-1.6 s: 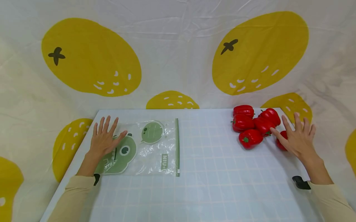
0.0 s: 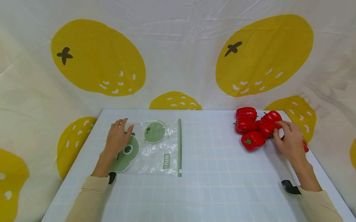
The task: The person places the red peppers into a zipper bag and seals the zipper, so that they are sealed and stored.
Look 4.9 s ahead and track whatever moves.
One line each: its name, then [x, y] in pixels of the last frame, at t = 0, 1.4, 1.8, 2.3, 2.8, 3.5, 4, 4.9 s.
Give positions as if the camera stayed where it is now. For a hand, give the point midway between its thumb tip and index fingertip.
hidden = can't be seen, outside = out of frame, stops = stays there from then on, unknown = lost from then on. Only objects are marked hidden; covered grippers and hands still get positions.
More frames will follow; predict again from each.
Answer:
left hand: [127, 123] [151, 123] [160, 124] [169, 127] [175, 134] [179, 143] [177, 143] [180, 139]
right hand: [278, 128] [245, 129] [233, 131] [220, 131] [208, 133] [198, 137] [192, 139] [186, 136]

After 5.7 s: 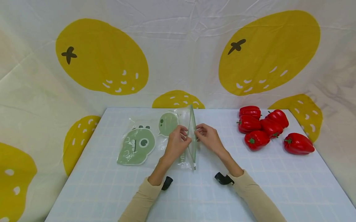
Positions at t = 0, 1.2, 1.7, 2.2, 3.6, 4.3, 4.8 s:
clear zipper bag with green dinosaur print: [158, 138] [167, 135] [168, 136] [167, 136] [164, 134] stops
right hand: [195, 131] [205, 132] [202, 134] [202, 133] [233, 134] [247, 142] [253, 145]

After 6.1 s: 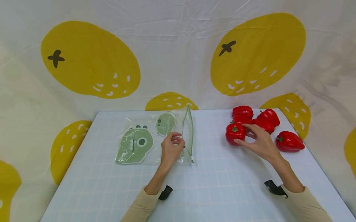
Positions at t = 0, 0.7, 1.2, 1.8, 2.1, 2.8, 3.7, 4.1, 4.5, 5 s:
red bell pepper: [236, 134] [220, 128] [210, 124] [198, 125] [195, 127] [189, 130] [182, 128] [180, 128] [177, 128] [175, 128]
right hand: [240, 134] [226, 127] [216, 123] [203, 123] [200, 124] [193, 127] [189, 126] [188, 128] [185, 127] [182, 126]

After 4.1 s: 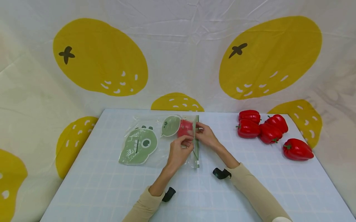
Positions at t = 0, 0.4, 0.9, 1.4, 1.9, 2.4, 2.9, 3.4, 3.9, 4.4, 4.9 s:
right hand: [192, 129] [190, 129] [187, 128] [195, 127] [200, 127] [211, 125] [223, 124] [234, 126] [241, 127] [243, 130] [244, 132]

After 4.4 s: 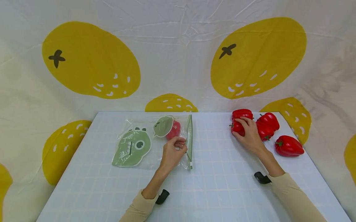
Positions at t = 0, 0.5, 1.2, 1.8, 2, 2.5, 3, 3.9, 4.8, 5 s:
red bell pepper: [241, 128] [242, 128] [242, 129] [239, 128] [237, 126] [230, 124] [220, 122] [199, 127] [189, 129] [188, 130]
right hand: [236, 128] [237, 130] [241, 128] [243, 125] [242, 122] [237, 119] [228, 117] [206, 121] [195, 125] [193, 126]

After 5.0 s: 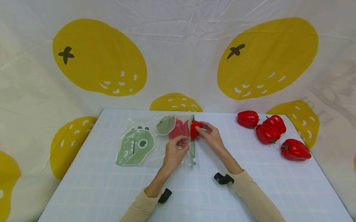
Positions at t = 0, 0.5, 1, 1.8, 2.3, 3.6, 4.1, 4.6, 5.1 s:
red bell pepper: [192, 129] [188, 131] [184, 130] [178, 129] stops
right hand: [198, 126] [194, 127] [191, 128] [188, 128] [188, 127] [212, 125] [224, 123] [238, 119] [245, 117]

